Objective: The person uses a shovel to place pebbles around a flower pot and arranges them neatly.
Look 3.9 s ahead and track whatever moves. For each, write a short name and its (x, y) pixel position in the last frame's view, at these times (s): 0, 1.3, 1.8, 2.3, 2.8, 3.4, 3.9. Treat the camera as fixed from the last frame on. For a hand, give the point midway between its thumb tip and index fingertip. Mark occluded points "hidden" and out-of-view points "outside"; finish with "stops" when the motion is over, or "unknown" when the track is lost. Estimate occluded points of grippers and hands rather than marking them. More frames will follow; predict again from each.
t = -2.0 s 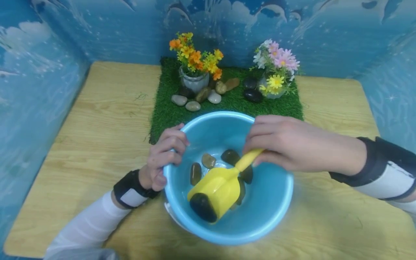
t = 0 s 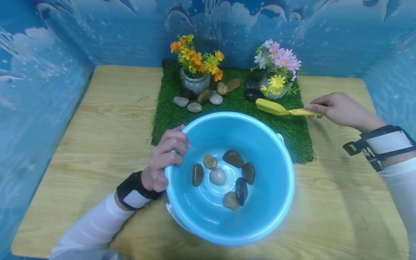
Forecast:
yellow toy shovel: (288, 112) (238, 144) (223, 171) (229, 173) (272, 148) (324, 114) (306, 112)
pale grey round pebble: (218, 176) (218, 176) (210, 196) (213, 206) (239, 172) (294, 109) (280, 102)
right hand: (305, 107) (251, 132) (233, 163) (240, 157) (293, 135) (349, 111) (324, 111)

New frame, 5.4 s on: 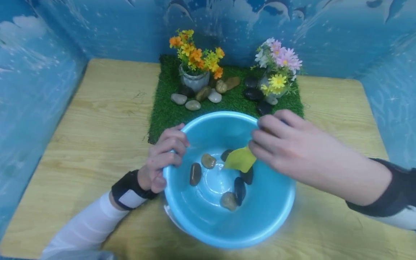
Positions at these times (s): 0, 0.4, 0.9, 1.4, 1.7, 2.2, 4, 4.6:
yellow toy shovel: (247, 153) (242, 160) (239, 173) (235, 174) (232, 172) (233, 177) (300, 153) (334, 122)
grey-brown round pebble: (228, 201) (228, 201) (221, 205) (215, 206) (213, 206) (210, 196) (246, 154) (302, 104)
long black oval pebble: (239, 191) (239, 191) (229, 204) (225, 207) (227, 208) (216, 204) stops
right hand: (263, 145) (249, 150) (247, 162) (247, 158) (242, 158) (242, 169) (332, 151) (358, 122)

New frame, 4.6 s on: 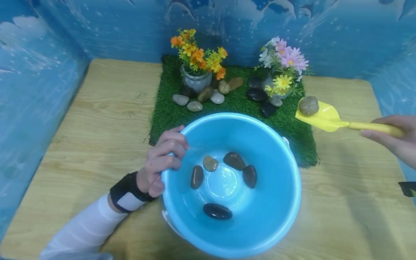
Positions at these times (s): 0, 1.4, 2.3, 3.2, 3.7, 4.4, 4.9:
yellow toy shovel: (343, 124) (355, 116) (233, 163) (230, 170) (229, 175) stops
grey-brown round pebble: (308, 105) (288, 107) stops
right hand: (368, 126) (388, 121) (248, 149) (238, 157) (240, 162) (239, 165) (239, 167)

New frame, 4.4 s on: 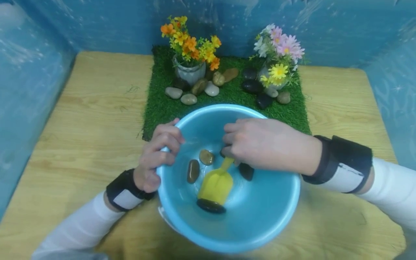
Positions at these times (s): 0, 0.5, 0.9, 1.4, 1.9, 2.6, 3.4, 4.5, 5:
yellow toy shovel: (222, 171) (223, 171) (230, 169) (233, 155) (226, 176) (251, 170) (345, 106) (345, 92) (293, 123)
long black oval pebble: (211, 207) (211, 208) (214, 205) (217, 200) (210, 207) (209, 204) (308, 96) (298, 95) (298, 95)
right hand: (235, 159) (235, 161) (246, 156) (246, 143) (239, 167) (273, 159) (369, 105) (370, 93) unknown

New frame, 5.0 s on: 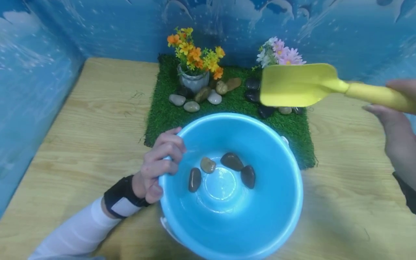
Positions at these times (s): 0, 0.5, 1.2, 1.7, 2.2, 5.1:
yellow toy shovel: (294, 132) (238, 164) (222, 180) hidden hidden hidden
brown oblong pebble: (194, 180) (194, 180) (193, 194) hidden hidden (285, 101)

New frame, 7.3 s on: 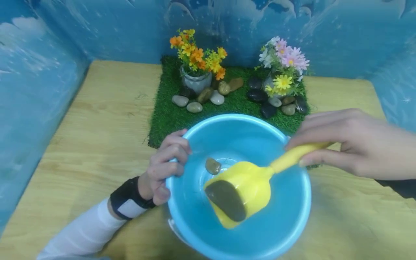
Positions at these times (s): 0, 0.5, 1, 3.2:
yellow toy shovel: hidden hidden (350, 104) (251, 166)

